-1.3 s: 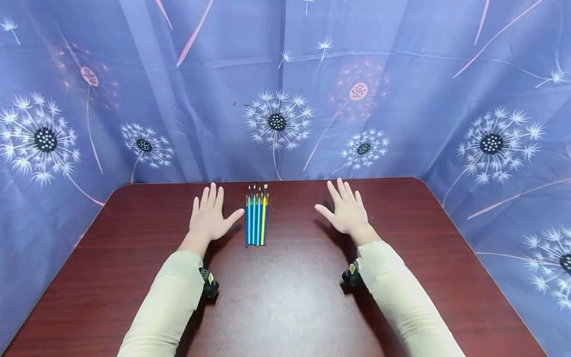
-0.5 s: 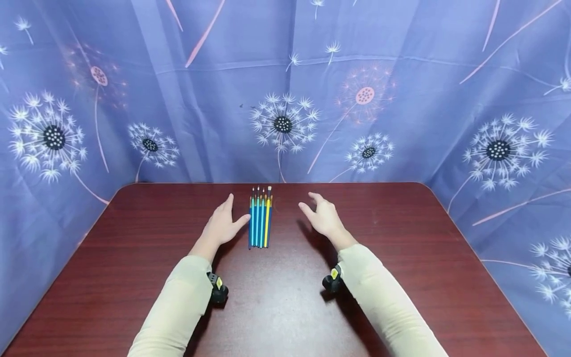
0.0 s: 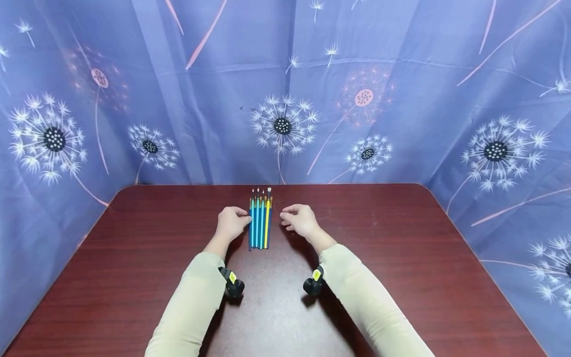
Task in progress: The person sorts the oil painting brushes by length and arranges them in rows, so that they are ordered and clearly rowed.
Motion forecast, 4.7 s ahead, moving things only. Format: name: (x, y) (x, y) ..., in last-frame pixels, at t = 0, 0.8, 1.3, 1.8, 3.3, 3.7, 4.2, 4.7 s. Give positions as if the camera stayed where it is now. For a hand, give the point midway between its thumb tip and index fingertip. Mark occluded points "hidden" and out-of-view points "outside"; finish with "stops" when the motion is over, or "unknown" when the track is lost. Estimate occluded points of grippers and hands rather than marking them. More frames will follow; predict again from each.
dark blue paintbrush: (270, 223) (270, 223) (270, 223) (270, 223) (278, 217) (285, 207) (296, 202) (307, 201)
right hand: (284, 213) (272, 218) (274, 216) (274, 219) (282, 215) (288, 208) (296, 203) (308, 200)

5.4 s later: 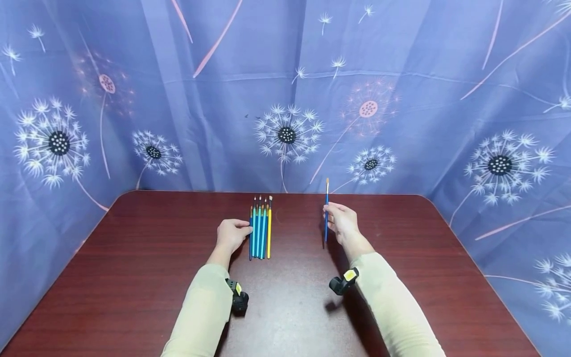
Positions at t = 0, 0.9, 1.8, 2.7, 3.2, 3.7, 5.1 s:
dark blue paintbrush: (327, 213) (345, 212) (350, 214) stops
right hand: (328, 205) (348, 205) (353, 210) (352, 212) (352, 212) (353, 208) (319, 211)

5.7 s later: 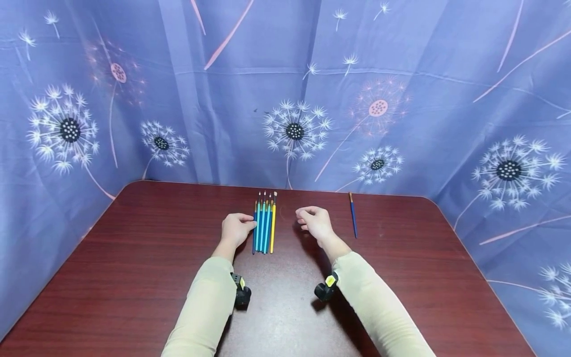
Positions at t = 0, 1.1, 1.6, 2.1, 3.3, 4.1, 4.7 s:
yellow paintbrush: (274, 222) (274, 222) (274, 222) (274, 222) (278, 221) (283, 219) (287, 217)
right hand: (300, 212) (282, 212) (280, 217) (277, 221) (281, 222) (286, 219) (290, 219)

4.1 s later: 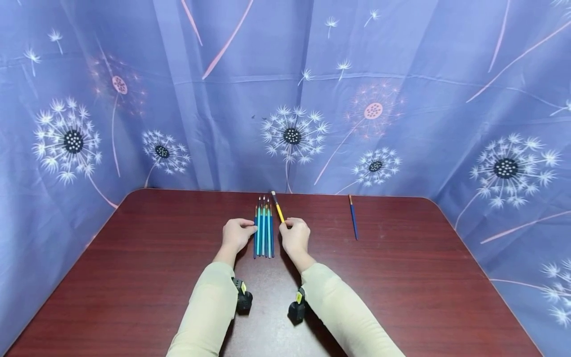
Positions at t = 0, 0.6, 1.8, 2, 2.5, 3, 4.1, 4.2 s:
yellow paintbrush: (283, 222) (287, 221) (316, 220) (322, 221) (334, 229) (344, 235) (366, 246) (368, 247)
right hand: (286, 223) (290, 223) (317, 220) (323, 221) (334, 223) (343, 226) (367, 225) (369, 223)

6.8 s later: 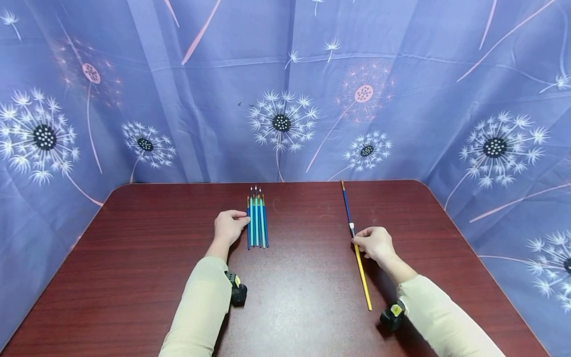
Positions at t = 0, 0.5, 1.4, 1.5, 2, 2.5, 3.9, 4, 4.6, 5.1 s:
yellow paintbrush: (360, 267) (362, 267) (363, 263) (363, 262) (364, 258) (362, 268) (360, 266) (352, 255) stops
right hand: (357, 241) (358, 241) (358, 238) (358, 237) (359, 235) (355, 241) (357, 233) (355, 230) (329, 216) (306, 209)

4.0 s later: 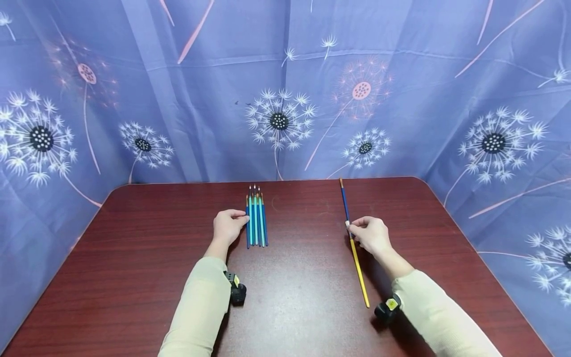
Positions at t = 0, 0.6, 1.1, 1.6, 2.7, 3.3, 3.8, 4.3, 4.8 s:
right hand: (353, 228) (328, 214) (304, 208) (284, 205) (268, 195) (264, 195) stops

